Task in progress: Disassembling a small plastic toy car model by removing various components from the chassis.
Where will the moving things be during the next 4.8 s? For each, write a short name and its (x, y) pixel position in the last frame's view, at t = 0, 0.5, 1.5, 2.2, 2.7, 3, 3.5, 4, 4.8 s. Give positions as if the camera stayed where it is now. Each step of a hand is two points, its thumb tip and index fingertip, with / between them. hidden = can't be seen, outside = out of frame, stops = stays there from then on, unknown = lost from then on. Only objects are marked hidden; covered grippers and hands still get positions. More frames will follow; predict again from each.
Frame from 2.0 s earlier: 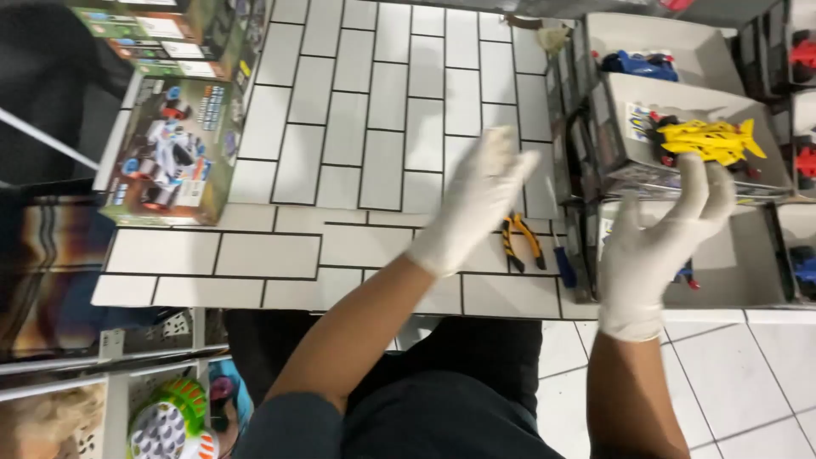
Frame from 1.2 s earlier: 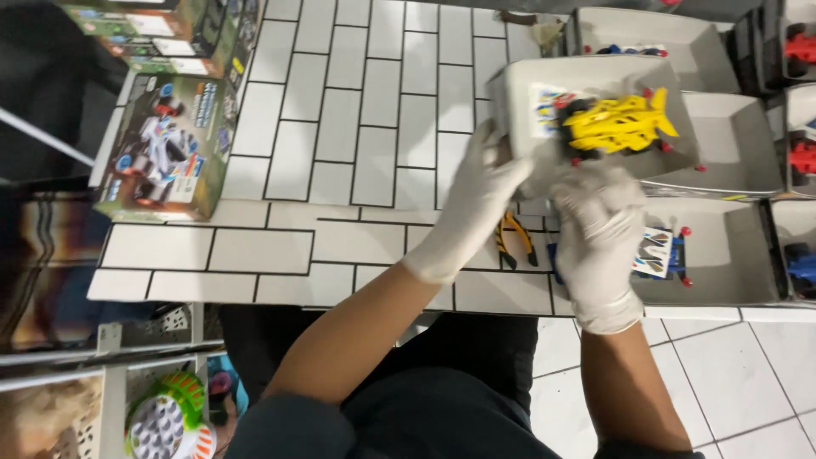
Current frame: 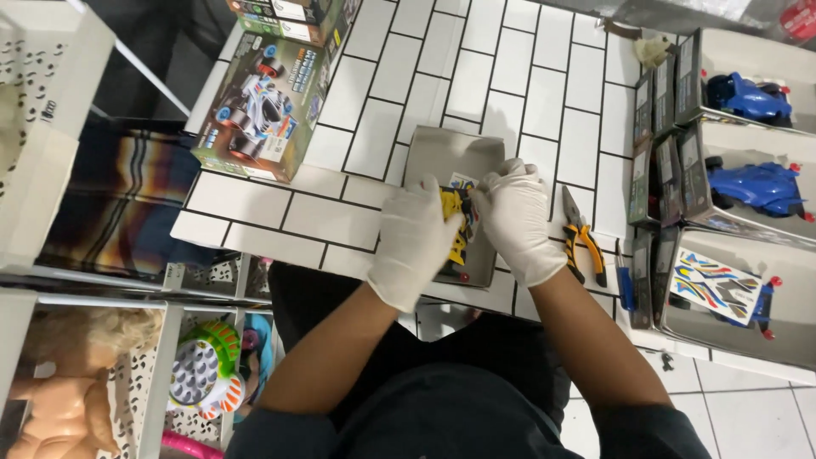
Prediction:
yellow car body shell: (453, 217) (451, 208) (450, 210) (453, 219) (450, 211) (455, 209) (448, 184) (442, 184) (448, 179)
black car chassis: (456, 227) (453, 220) (453, 220) (453, 228) (452, 222) (454, 219) (446, 195) (442, 194) (446, 188)
small red roller: (464, 277) (463, 274) (462, 274) (463, 276) (463, 275) (466, 272) (468, 254) (470, 236) hidden
left hand: (459, 221)/(430, 183) (462, 237)/(431, 200) (462, 237)/(432, 198) (462, 239)/(434, 204) (464, 234)/(428, 191) (469, 230)/(416, 169) (467, 178)/(413, 147) (457, 176)/(412, 149) (465, 167)/(420, 153)
right hand: (472, 193)/(485, 193) (473, 191)/(480, 189) (451, 180)/(451, 173) (427, 184)/(432, 170) (465, 172)/(460, 163) (493, 204)/(491, 196) (473, 242)/(474, 238) (468, 245)/(464, 231) (437, 243)/(444, 239)

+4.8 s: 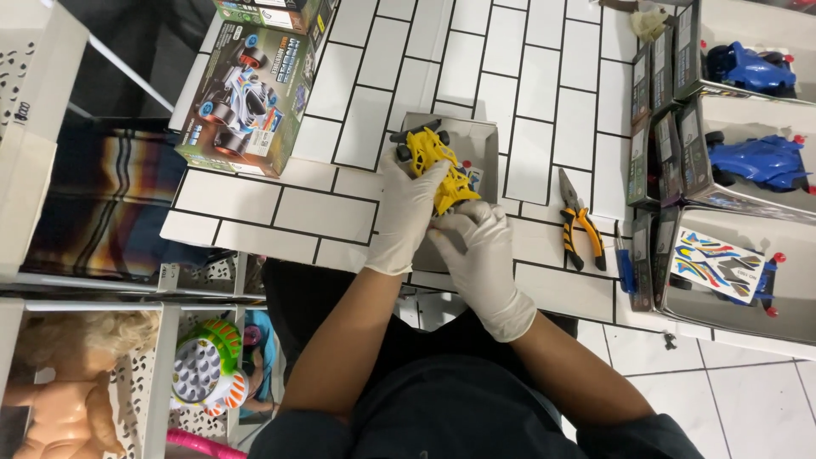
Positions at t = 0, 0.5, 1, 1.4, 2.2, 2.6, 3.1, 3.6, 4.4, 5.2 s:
yellow car body shell: (439, 167) (440, 165) (436, 165) (438, 172) (439, 179) (443, 191) (446, 190) (437, 190) (437, 191) (479, 188)
black car chassis: (437, 176) (438, 173) (433, 176) (434, 181) (435, 190) (436, 202) (442, 207) (435, 206) (436, 207) (443, 206)
yellow rear spoiler: (459, 200) (461, 198) (447, 200) (465, 204) (456, 215) (455, 230) (455, 237) (453, 232) (455, 229) (498, 221)
left hand: (457, 153)/(410, 141) (456, 151)/(410, 141) (459, 146)/(415, 147) (459, 148)/(420, 150) (447, 144)/(428, 157) (423, 149)/(431, 166) (470, 180)/(445, 177) (470, 200)/(447, 187) (467, 204)/(448, 191) (455, 175)/(401, 145)
right hand: (432, 233)/(438, 228) (432, 233)/(439, 224) (469, 221)/(477, 214) (461, 213)/(470, 214) (455, 211)/(456, 185) (459, 226)/(460, 209) (455, 238)/(456, 217) (466, 235)/(463, 229) (471, 228)/(459, 222) (510, 223)/(498, 211)

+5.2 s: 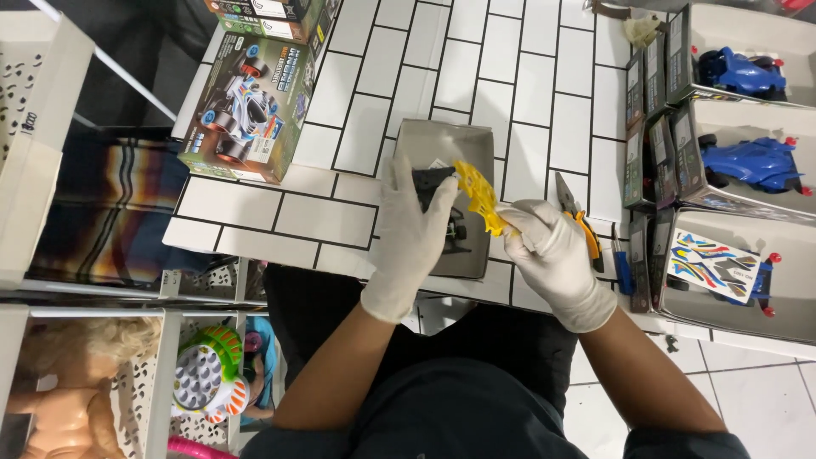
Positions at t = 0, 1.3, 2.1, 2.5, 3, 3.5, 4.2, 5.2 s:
yellow car body shell: (477, 191) (448, 209) (454, 213) (450, 207) (463, 225) (436, 150) (452, 159) (452, 159)
yellow rear spoiler: (496, 224) (485, 239) (496, 237) (501, 244) (497, 245) (489, 194) hidden hidden
left hand: (453, 179)/(400, 150) (472, 214)/(476, 221) (481, 228)/(477, 207) (487, 231)/(483, 210) (493, 236)/(483, 199) (464, 171)/(444, 170) (425, 209)/(418, 190) (444, 199)/(438, 185)
right hand: (508, 226)/(496, 214) (488, 233)/(480, 231) (473, 252)/(494, 229) (478, 246)/(495, 235) (484, 246)/(495, 227) (480, 194)/(485, 175) (449, 258)/(449, 215) (439, 254)/(437, 221)

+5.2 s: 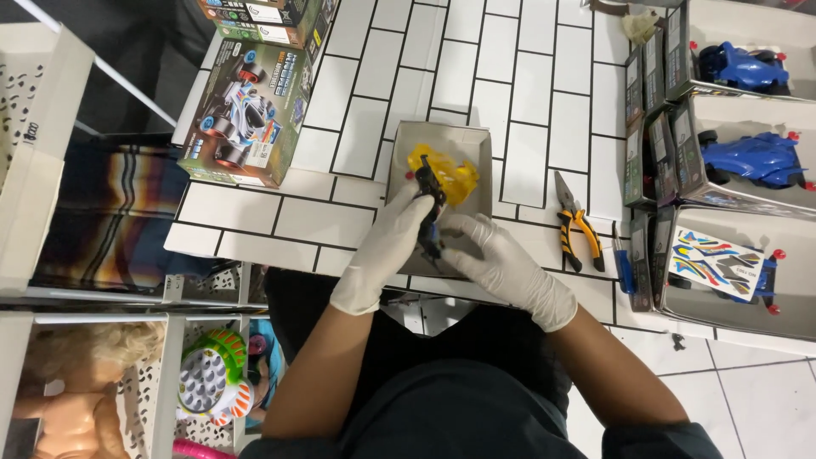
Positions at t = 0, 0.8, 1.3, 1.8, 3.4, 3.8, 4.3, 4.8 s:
black car chassis: (430, 210) (444, 215) (446, 213) (445, 212) (380, 187) (432, 215) (432, 223) (417, 210)
small black wheel: hidden hidden hidden hidden (571, 196) (497, 208) (472, 205) (499, 207)
left hand: (440, 202)/(435, 188) (438, 217)/(445, 195) (439, 212)/(435, 187) (434, 203)/(424, 181) (391, 140)/(388, 143) (443, 184)/(412, 154) (431, 188)/(422, 175) (471, 206)/(471, 207)
right hand: (437, 256)/(434, 223) (449, 216)/(445, 206) (450, 211)/(452, 202) (465, 201)/(468, 195) (583, 173)/(579, 188) (488, 218)/(488, 196) (469, 204)/(470, 196) (468, 198)/(471, 189)

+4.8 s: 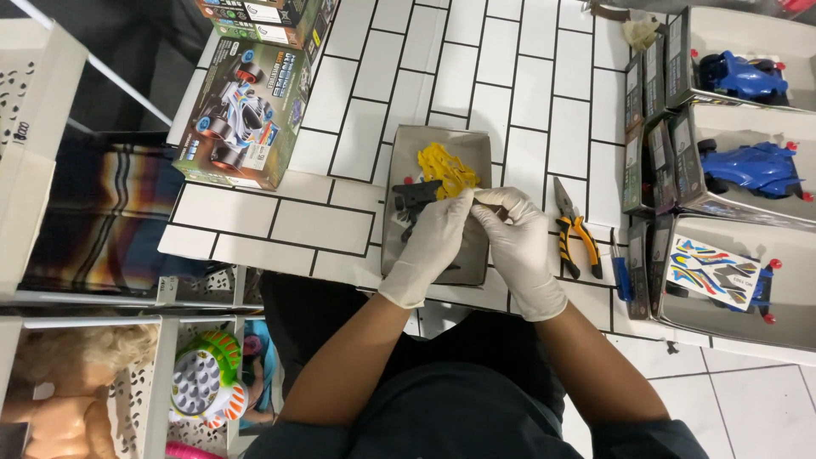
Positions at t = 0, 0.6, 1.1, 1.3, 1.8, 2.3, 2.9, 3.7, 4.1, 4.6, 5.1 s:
black car chassis: (416, 210) (416, 210) (416, 210) (416, 210) (416, 210) (416, 210) (418, 238) (443, 195) (435, 212) (437, 254) (429, 243)
small black wheel: (498, 212) (484, 204) (485, 202) (486, 203) (487, 203) (470, 221) hidden hidden hidden hidden hidden
small black wheel: hidden hidden hidden hidden hidden hidden hidden hidden (501, 210) (469, 219) (453, 206)
thin metal axle: hidden hidden hidden hidden hidden hidden hidden hidden (481, 216) (472, 215) (462, 215)
left hand: (470, 211)/(470, 212) (463, 186)/(477, 219) (472, 186)/(484, 213) (472, 189)/(483, 213) (479, 193)/(486, 219) (407, 200)/(413, 193) (378, 201)/(364, 177) (452, 186)/(426, 162) (447, 204)/(402, 169) (456, 222)/(435, 178) (462, 211)/(463, 197)
right hand: (468, 202)/(471, 194) (455, 202)/(456, 197) (469, 201)/(467, 195) (470, 204)/(469, 201) (473, 204)/(467, 200) (483, 204)/(468, 200) (413, 210)/(401, 177) (477, 191)/(474, 183) (506, 195)/(504, 186) (465, 233)/(462, 192) (458, 209)/(456, 226)

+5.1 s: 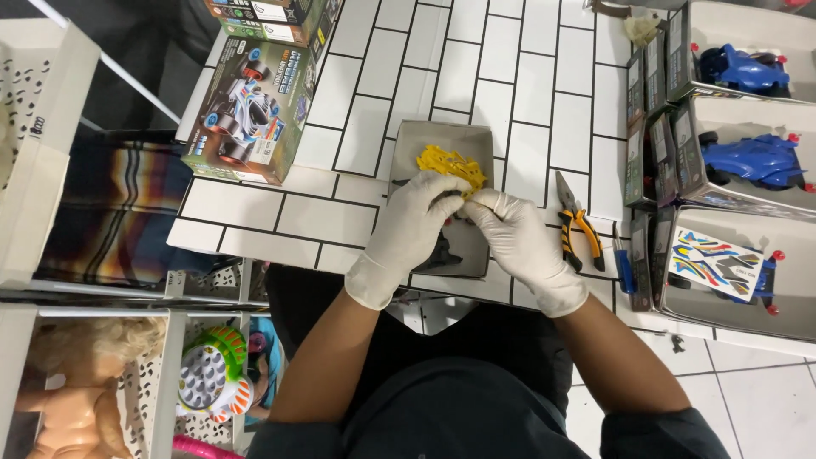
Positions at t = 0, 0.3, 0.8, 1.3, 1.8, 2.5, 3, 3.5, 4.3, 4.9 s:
black car chassis: (439, 236) (439, 236) (439, 236) (439, 236) (439, 236) (439, 236) (439, 236) (429, 220) (428, 221) (450, 209)
small black wheel: (455, 195) (443, 187) (421, 173) (469, 200) (479, 191) (483, 190) (473, 217) hidden hidden hidden
thin metal axle: (464, 204) (456, 206) (453, 203) (496, 211) hidden hidden hidden hidden hidden hidden
left hand: (464, 200)/(465, 187) (424, 185)/(431, 175) (422, 181)/(429, 161) (471, 181)/(480, 173) (486, 181)/(494, 187) (469, 158)/(470, 170) (463, 148)/(456, 146) (406, 177)/(404, 160) (423, 202)/(420, 173) (443, 170)/(444, 167)
right hand: (460, 198)/(457, 215) (465, 206)/(457, 222) (462, 195)/(468, 198) (459, 205)/(467, 189) (475, 198)/(475, 183) (471, 183)/(475, 181) (476, 182)/(475, 178) (434, 218)/(434, 197) (449, 201)/(453, 182) (473, 179)/(468, 179)

